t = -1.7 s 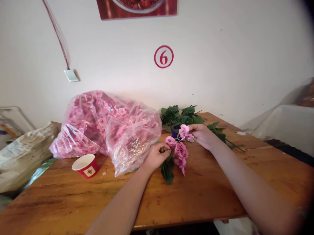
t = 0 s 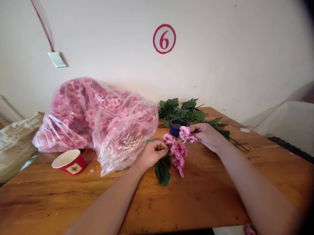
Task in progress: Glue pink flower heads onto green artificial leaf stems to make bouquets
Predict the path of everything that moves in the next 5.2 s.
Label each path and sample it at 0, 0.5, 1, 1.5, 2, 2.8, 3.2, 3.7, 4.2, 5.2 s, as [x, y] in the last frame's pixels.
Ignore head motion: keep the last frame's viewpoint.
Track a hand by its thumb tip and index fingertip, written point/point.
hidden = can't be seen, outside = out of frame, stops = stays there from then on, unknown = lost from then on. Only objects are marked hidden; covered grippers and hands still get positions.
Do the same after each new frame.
pink flower bouquet with green leafy stem: [172, 157] [172, 158] [173, 153] [173, 153] [171, 156] [169, 147] [168, 142] [168, 142] [171, 147] [175, 165]
pink flower head: [186, 134] [185, 135] [182, 132] [182, 134] [179, 139] hidden hidden hidden hidden hidden
left hand: [168, 152]/[167, 152] [170, 152]/[168, 154] [171, 147]/[168, 151] [171, 147]/[166, 151] [170, 148]/[166, 153] [164, 145]/[162, 144] [161, 150]/[163, 146] [163, 149]/[165, 145] [168, 150]/[168, 150] [169, 153]/[171, 152]
right hand: [190, 137]/[189, 133] [188, 137]/[187, 134] [181, 143]/[177, 133] [180, 139]/[182, 141] [181, 141]/[179, 144] [172, 142]/[172, 140] [170, 146]/[169, 145] [170, 145]/[168, 146] [173, 146]/[170, 149] [175, 143]/[178, 148]

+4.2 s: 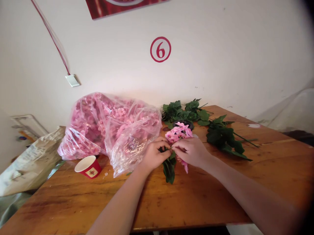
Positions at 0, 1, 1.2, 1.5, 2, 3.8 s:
pink flower bouquet with green leafy stem: [175, 148] [179, 164] [178, 164] [177, 165] [175, 164] [177, 167]
left hand: [172, 151]/[172, 151] [173, 153]/[175, 153] [171, 152]/[174, 152] [171, 148]/[173, 149] [166, 155]/[169, 155] [172, 159]/[176, 153]
right hand: [176, 147]/[174, 150] [178, 143]/[181, 149] [179, 154]/[180, 149] [181, 159]/[181, 153] [182, 158]/[183, 156] [148, 139]/[148, 137]

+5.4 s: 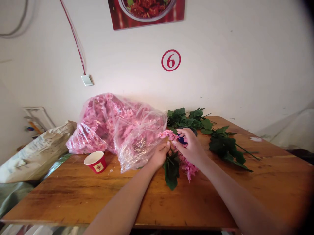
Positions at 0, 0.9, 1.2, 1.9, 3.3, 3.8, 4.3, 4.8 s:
pink flower head: [168, 135] [174, 142] [176, 145] [177, 145] [170, 151] [180, 136] [186, 125] [182, 125]
left hand: [170, 142]/[174, 151] [174, 147]/[174, 153] [177, 151]/[175, 159] [181, 156]/[181, 156] [175, 153]/[174, 155] [178, 154]/[176, 156] [178, 155]/[175, 159] [178, 155]/[175, 159]

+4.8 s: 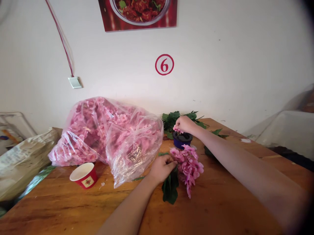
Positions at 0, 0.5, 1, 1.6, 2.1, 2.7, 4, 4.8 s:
pink flower head: [178, 129] [185, 134] [183, 149] [186, 152] [186, 152] [186, 152] [184, 153] [184, 156]
left hand: [176, 162]/[173, 167] [175, 163]/[173, 165] [174, 166]/[174, 167] [174, 166]/[174, 167] [174, 166]/[174, 167] [174, 166]/[174, 167] [175, 167]/[175, 168] [178, 168]/[176, 169]
right hand: [174, 129]/[176, 131] [185, 132]/[185, 134] [185, 148]/[186, 149] [187, 151]/[189, 151] [187, 152]/[189, 152] [187, 152]/[189, 152] [186, 154]/[185, 150] [181, 161]/[181, 162]

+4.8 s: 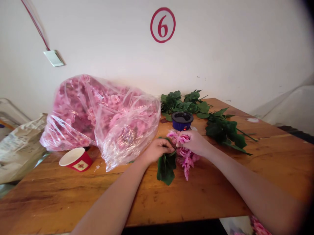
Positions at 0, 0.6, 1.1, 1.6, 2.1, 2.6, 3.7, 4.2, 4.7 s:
pink flower bouquet with green leafy stem: [176, 156] [176, 157] [177, 158] [177, 159] [174, 142] [150, 126] [144, 116] [145, 116] [147, 115]
pink flower head: [182, 138] [181, 139] [181, 145] [181, 145] hidden hidden hidden hidden hidden
left hand: [175, 151]/[172, 151] [173, 151]/[172, 151] [176, 153]/[172, 153] [175, 152]/[172, 151] [161, 138]/[160, 136] [142, 125]/[140, 124] [143, 125]/[140, 122] [144, 124]/[142, 121] [145, 126]/[146, 124]
right hand: [178, 144]/[178, 144] [178, 143]/[183, 145] [179, 147]/[181, 146] [184, 146]/[176, 143] [207, 113]/[204, 112] [160, 176]/[155, 171] [167, 158]/[159, 155] [167, 159]/[160, 157] [171, 152]/[167, 152]

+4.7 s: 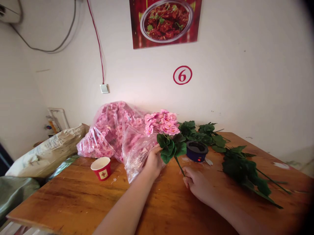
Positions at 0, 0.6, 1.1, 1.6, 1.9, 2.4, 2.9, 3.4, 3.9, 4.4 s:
pink flower bouquet with green leafy stem: [167, 138] [166, 142] [166, 141] [165, 142] [161, 142] [156, 142] [185, 125] hidden hidden hidden
green artificial leaf stem: [242, 158] [242, 158] [242, 158] [242, 158] [242, 158] [242, 158] [242, 158] [248, 151] [253, 145] [257, 140]
left hand: [165, 148]/[166, 146] [167, 150]/[167, 148] [169, 151]/[169, 149] [168, 152]/[167, 150] [163, 150]/[163, 148] [154, 144]/[159, 142] [160, 148]/[162, 145] [161, 147]/[163, 149] stops
right hand: [186, 179]/[182, 178] [181, 172]/[180, 178] [186, 166]/[185, 173] [187, 166]/[189, 176] [185, 169]/[187, 179] [186, 179]/[186, 190] [189, 173]/[189, 179] [264, 146]/[235, 148] unknown

